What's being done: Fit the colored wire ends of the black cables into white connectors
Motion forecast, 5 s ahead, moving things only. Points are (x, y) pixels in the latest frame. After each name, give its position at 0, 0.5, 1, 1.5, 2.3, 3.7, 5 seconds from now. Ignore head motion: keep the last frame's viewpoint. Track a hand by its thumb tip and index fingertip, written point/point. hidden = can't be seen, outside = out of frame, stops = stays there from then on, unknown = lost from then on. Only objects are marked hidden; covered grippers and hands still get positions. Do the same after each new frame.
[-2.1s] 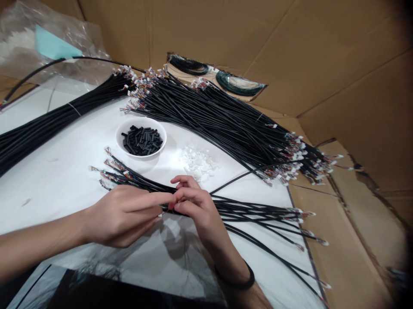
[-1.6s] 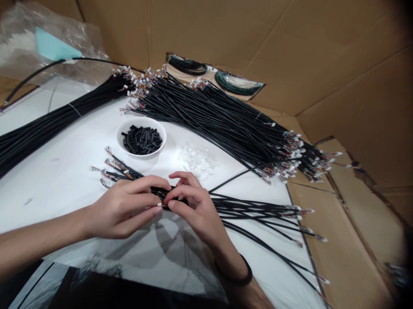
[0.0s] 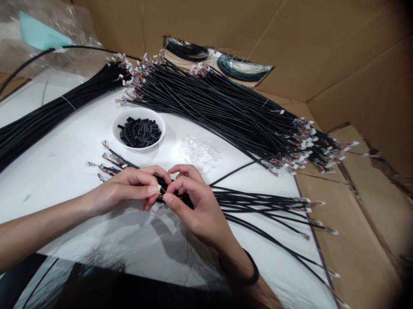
black cable with colored wire ends: (228, 174) (227, 174) (233, 182) (233, 180) (231, 178) (243, 180) (242, 179)
left hand: (161, 187)/(150, 208) (159, 187)/(149, 208) (160, 186)/(149, 208) (161, 190)/(150, 210) (161, 192)/(153, 211) (153, 194)/(162, 200) (154, 195)/(163, 200)
right hand: (164, 195)/(166, 198) (164, 193)/(166, 199) (168, 194)/(162, 199) (167, 195)/(161, 204) (166, 194)/(160, 203) (170, 192)/(166, 192) (171, 193)/(171, 187)

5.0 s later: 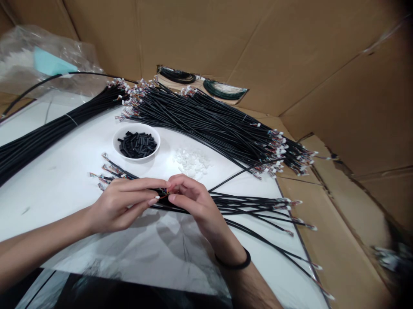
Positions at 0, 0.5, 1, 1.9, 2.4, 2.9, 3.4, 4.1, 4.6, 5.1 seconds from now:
small white connector: (157, 197) (157, 196) (157, 195) (158, 199) (158, 197) (157, 195) (157, 196) (158, 189) stops
black cable with colored wire ends: (226, 181) (226, 181) (227, 180) (226, 180) (226, 181) (225, 181) (223, 179) (220, 182) (217, 182) (224, 185)
left hand: (152, 199)/(160, 204) (152, 198)/(162, 201) (152, 196)/(161, 199) (151, 200)/(160, 202) (151, 198)/(159, 200) (152, 197)/(160, 199) (152, 197)/(160, 200) (157, 190)/(154, 208) stops
right hand: (168, 196)/(167, 191) (174, 195)/(170, 193) (170, 197)/(169, 191) (159, 198)/(165, 195) (164, 191)/(169, 192) (169, 189)/(168, 190) (163, 192)/(161, 193) (162, 191)/(162, 196) (163, 194)/(162, 199) (163, 196)/(161, 201)

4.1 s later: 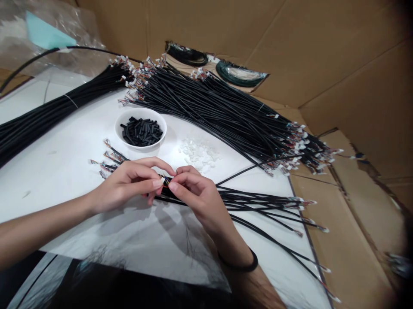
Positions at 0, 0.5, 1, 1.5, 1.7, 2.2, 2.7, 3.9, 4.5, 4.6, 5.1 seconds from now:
small white connector: (163, 180) (160, 179) (161, 181) (160, 185) (160, 185) (160, 185) (161, 186) (162, 187) (160, 191) stops
black cable with colored wire ends: (233, 177) (230, 176) (238, 181) (239, 182) (238, 182) (237, 183) (236, 183) (241, 179) (239, 182) stops
left hand: (162, 181)/(158, 200) (160, 179)/(154, 200) (161, 181)/(155, 201) (163, 184)/(151, 205) (163, 184)/(151, 205) (163, 185)/(151, 205) (163, 185)/(154, 205) (166, 187)/(161, 206) (162, 187)/(161, 207) (162, 187)/(160, 208) (163, 193)/(151, 210)
right hand: (167, 183)/(167, 188) (168, 187)/(167, 192) (168, 189)/(165, 194) (172, 190)/(165, 195) (173, 193)/(160, 191) (172, 196)/(162, 191) (171, 196)/(158, 194) (169, 193)/(156, 186) (172, 198)/(158, 194) stops

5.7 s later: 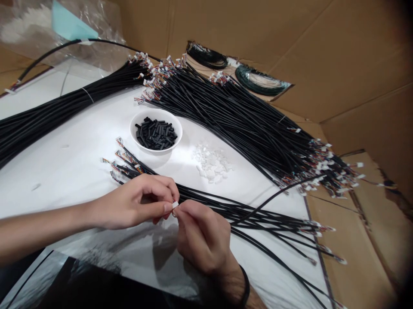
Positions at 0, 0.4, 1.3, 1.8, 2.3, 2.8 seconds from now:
small white connector: (175, 205) (176, 204) (183, 202) (176, 208) (171, 216) (170, 204)
left hand: (178, 205)/(161, 225) (178, 204)/(163, 224) (177, 196)/(168, 210) (178, 192)/(168, 204) (180, 192)/(171, 205) (177, 193)/(171, 201)
right hand: (182, 214)/(171, 208) (182, 210)/(172, 210) (191, 207)/(183, 211) (193, 208)/(182, 212) (182, 209)/(178, 204) (182, 205)/(173, 204)

